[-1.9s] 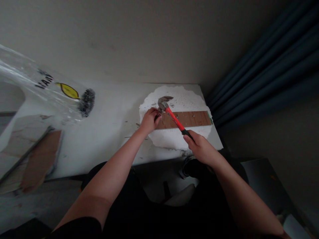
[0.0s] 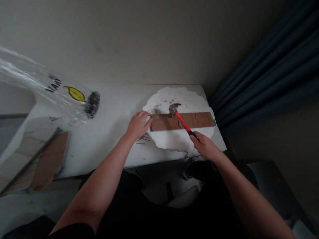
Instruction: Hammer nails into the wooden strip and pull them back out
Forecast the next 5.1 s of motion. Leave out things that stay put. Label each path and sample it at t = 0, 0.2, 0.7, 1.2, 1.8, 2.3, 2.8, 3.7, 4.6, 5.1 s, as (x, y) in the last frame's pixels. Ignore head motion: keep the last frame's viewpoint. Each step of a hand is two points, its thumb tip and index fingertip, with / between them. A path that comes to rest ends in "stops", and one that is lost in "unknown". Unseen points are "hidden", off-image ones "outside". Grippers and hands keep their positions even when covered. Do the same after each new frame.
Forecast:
claw hammer with red and black handle: (183, 122) (183, 122) (182, 112) stops
left hand: (152, 120)/(152, 117) (143, 122)/(142, 124) (146, 120)/(148, 120) (155, 123)/(154, 122) (150, 116)/(152, 115) (151, 118)/(154, 116) (153, 120)/(155, 117) stops
right hand: (190, 137)/(191, 141) (190, 138)/(190, 141) (190, 125)/(192, 120) (191, 122)/(192, 118) (165, 120)/(165, 121) stops

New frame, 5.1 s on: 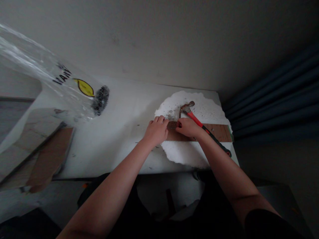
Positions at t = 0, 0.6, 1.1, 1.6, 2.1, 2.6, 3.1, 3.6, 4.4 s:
thin metal nail: hidden hidden hidden hidden (179, 122) (180, 120) (170, 121) hidden hidden
left hand: (166, 128)/(168, 124) (166, 128)/(168, 123) (166, 128)/(168, 124) (169, 130)/(168, 123) (170, 132)/(168, 123) (170, 132)/(168, 123) (162, 124)/(162, 125) (150, 143)/(151, 142) (153, 138)/(152, 140)
right hand: (176, 128)/(178, 128) (176, 128)/(178, 128) (177, 129)/(178, 128) (178, 128)/(178, 128) (180, 125)/(180, 125) (181, 119)/(182, 121) (175, 123)/(178, 125) (179, 129)/(178, 129) (177, 129)/(177, 129)

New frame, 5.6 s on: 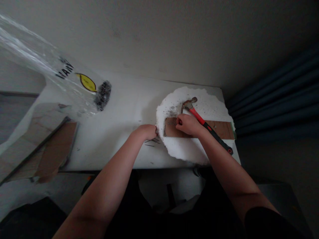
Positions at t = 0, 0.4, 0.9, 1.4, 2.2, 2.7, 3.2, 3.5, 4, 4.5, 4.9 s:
right hand: (178, 126)/(178, 125) (176, 123)/(178, 124) (177, 123)/(178, 125) (176, 122)/(178, 124) (178, 121)/(177, 123) (177, 120)/(177, 123) (179, 118)/(181, 119) (196, 120)/(197, 122) (202, 123)/(202, 122) (182, 123)/(183, 122) (177, 122)/(178, 120)

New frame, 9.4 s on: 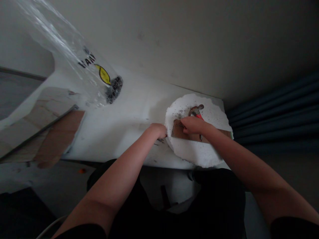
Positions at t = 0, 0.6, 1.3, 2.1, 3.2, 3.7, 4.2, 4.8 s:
thin metal nail: hidden hidden (184, 119) (186, 122) (160, 127) hidden hidden hidden
right hand: (185, 129)/(184, 127) (185, 129)/(184, 127) (187, 127)/(187, 126) (186, 122)/(186, 124) (189, 129)/(188, 129) (186, 128)/(185, 127) stops

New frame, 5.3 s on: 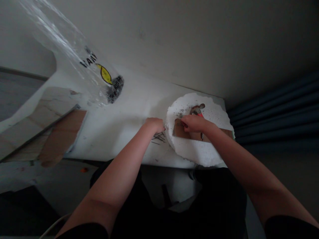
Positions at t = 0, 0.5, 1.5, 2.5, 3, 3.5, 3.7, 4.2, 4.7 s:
left hand: (165, 130)/(161, 126) (165, 130)/(162, 126) (165, 130)/(162, 127) (166, 130)/(162, 127) (176, 126)/(177, 126) (156, 137)/(159, 137) (156, 136)/(159, 134) (161, 132)/(160, 129) (163, 133)/(160, 130)
right hand: (185, 128)/(184, 127) (185, 128)/(184, 126) (185, 128)/(185, 127) (188, 125)/(188, 125) (179, 123)/(182, 126) (186, 127)/(185, 127) stops

